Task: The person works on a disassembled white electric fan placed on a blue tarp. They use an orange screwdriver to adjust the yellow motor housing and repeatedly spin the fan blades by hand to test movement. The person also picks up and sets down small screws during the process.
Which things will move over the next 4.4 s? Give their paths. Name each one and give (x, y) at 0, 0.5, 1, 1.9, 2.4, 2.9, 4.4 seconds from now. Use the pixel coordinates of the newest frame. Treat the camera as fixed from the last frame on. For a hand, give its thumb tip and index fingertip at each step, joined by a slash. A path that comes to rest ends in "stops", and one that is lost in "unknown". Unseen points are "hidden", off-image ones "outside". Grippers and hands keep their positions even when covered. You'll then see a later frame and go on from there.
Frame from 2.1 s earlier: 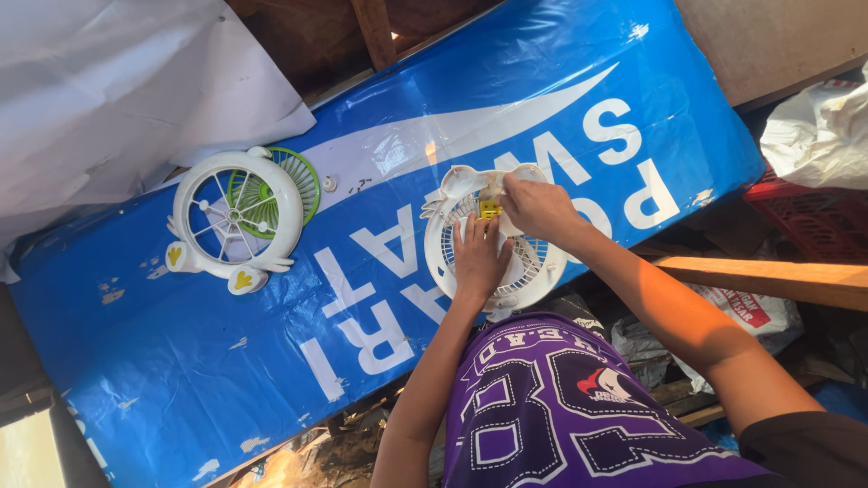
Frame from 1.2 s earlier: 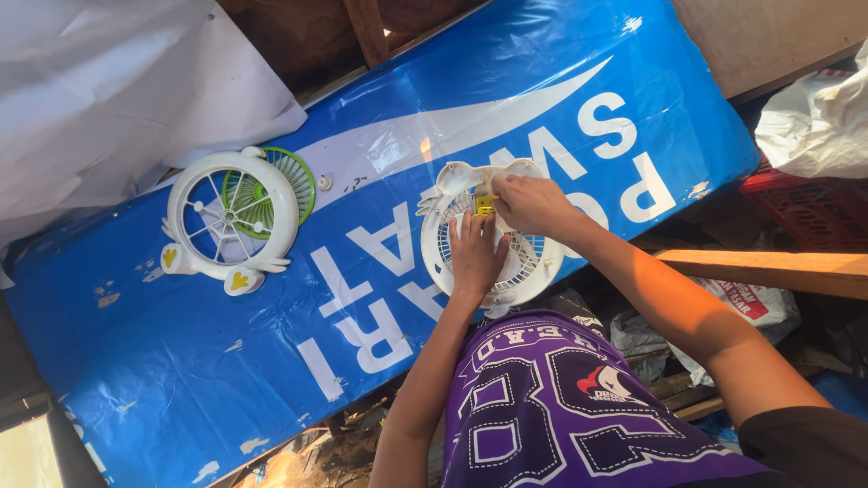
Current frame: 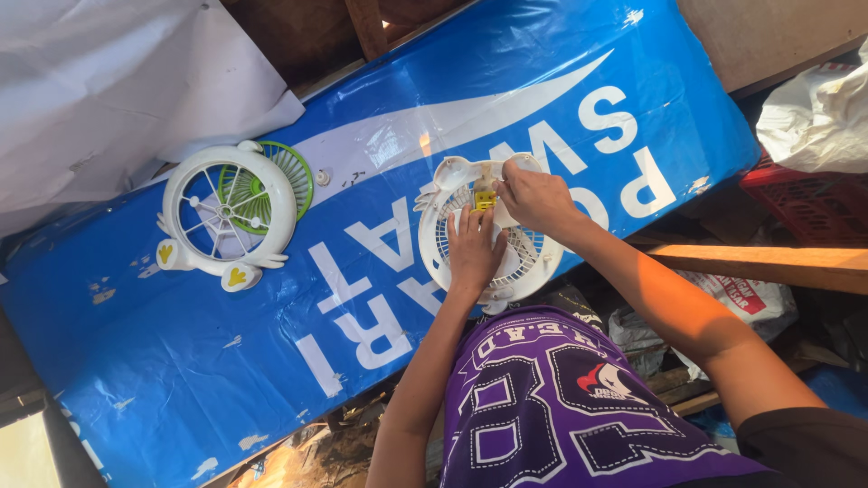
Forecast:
orange screwdriver: hidden hidden (499, 197) (509, 185) (512, 184) (511, 186) (502, 192)
left hand: (505, 232)/(490, 207) (505, 234)/(489, 209) (507, 234)/(491, 209) (510, 236)/(495, 209) (511, 244)/(502, 216) (512, 245)/(503, 219) (512, 248)/(502, 224)
right hand: (499, 186)/(512, 184) (495, 193)/(508, 192) (498, 199)/(503, 190) (503, 188)/(512, 176) (504, 191)/(506, 179) (515, 195)/(510, 182) (499, 196)/(508, 191)

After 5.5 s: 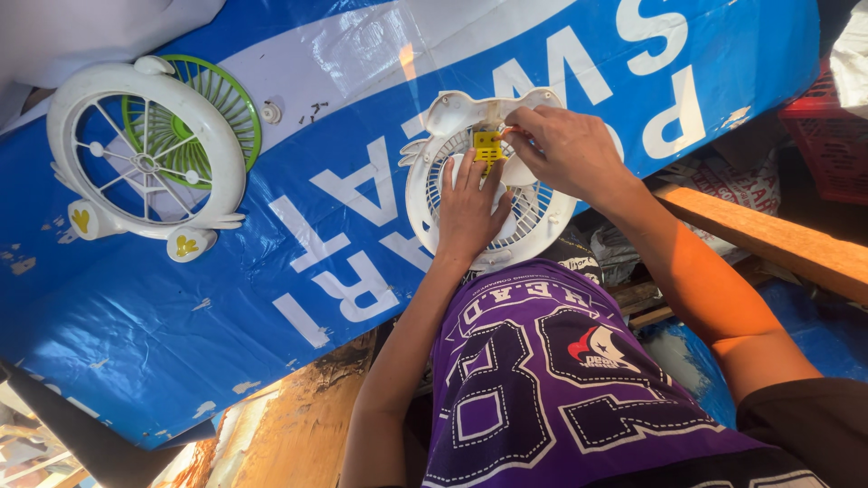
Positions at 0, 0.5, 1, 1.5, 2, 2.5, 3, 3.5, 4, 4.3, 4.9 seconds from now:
right hand: (511, 136)/(515, 123) (518, 138)/(521, 129) (513, 138)/(518, 131) (513, 136)/(517, 129) (501, 143)/(505, 131) (502, 148)/(506, 135) (503, 132)/(519, 134) (505, 136)/(510, 106) (497, 145)/(499, 127) (504, 140)/(499, 113) (508, 121)/(517, 117)

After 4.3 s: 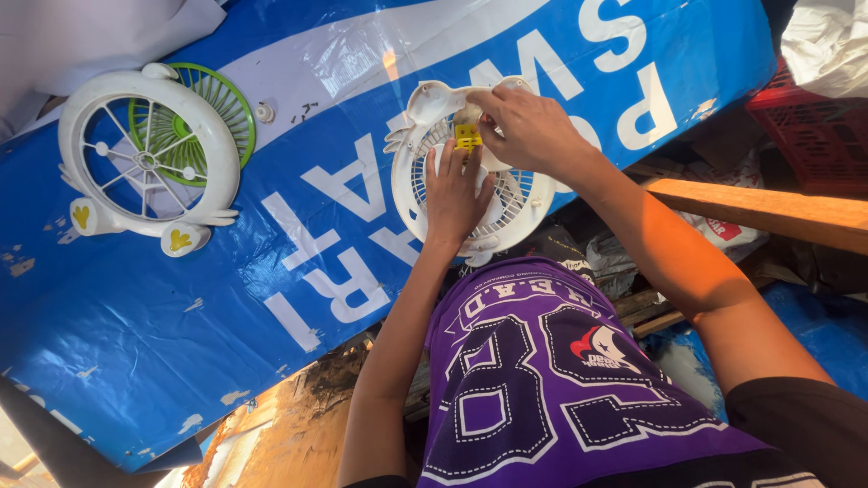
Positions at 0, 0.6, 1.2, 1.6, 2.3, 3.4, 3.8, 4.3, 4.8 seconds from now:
orange screwdriver: (486, 121) (486, 121) (486, 116) (485, 117) (485, 116) (493, 111) (488, 106) (490, 106) (506, 95)
white fan housing with yellow motor: (473, 171) (472, 170) (474, 167) (473, 167) (474, 166) (475, 166) (475, 169) (485, 171) (494, 167)
left hand: (491, 177)/(477, 144) (491, 176)/(478, 142) (493, 174)/(479, 141) (492, 174)/(478, 140) (492, 173)/(478, 138) (492, 173)/(478, 139) (492, 171)/(478, 136) (484, 148)/(476, 115) (501, 126)/(512, 94)
right hand: (480, 124)/(476, 100) (485, 108)/(494, 107) (491, 109)/(495, 99) (486, 101)/(493, 96) (484, 103)/(486, 91) (486, 109)/(484, 87) (483, 104)/(494, 89) (481, 110)/(495, 98) (501, 134)/(500, 88)

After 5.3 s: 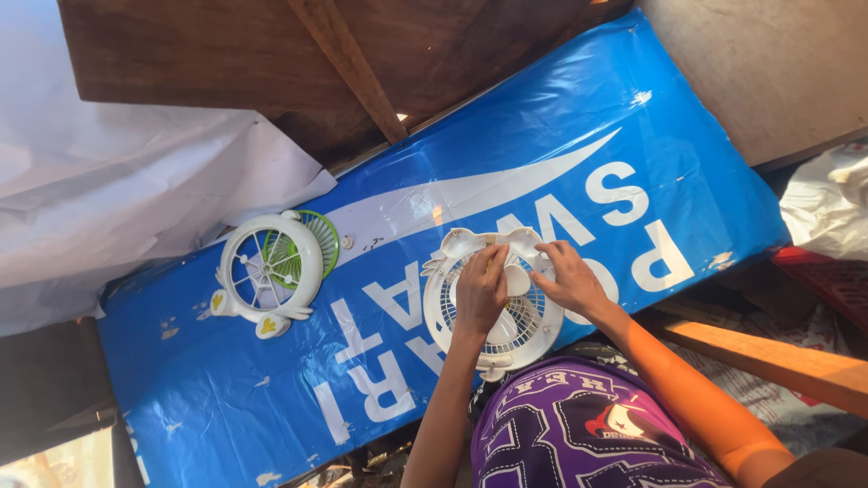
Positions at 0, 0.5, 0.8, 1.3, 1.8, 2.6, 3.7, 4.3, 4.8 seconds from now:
left hand: (504, 271)/(507, 246) (506, 261)/(507, 239) (504, 262)/(505, 239) (499, 262)/(498, 241) (491, 257)/(488, 236) (491, 263)/(488, 238) (492, 268)/(491, 242) stops

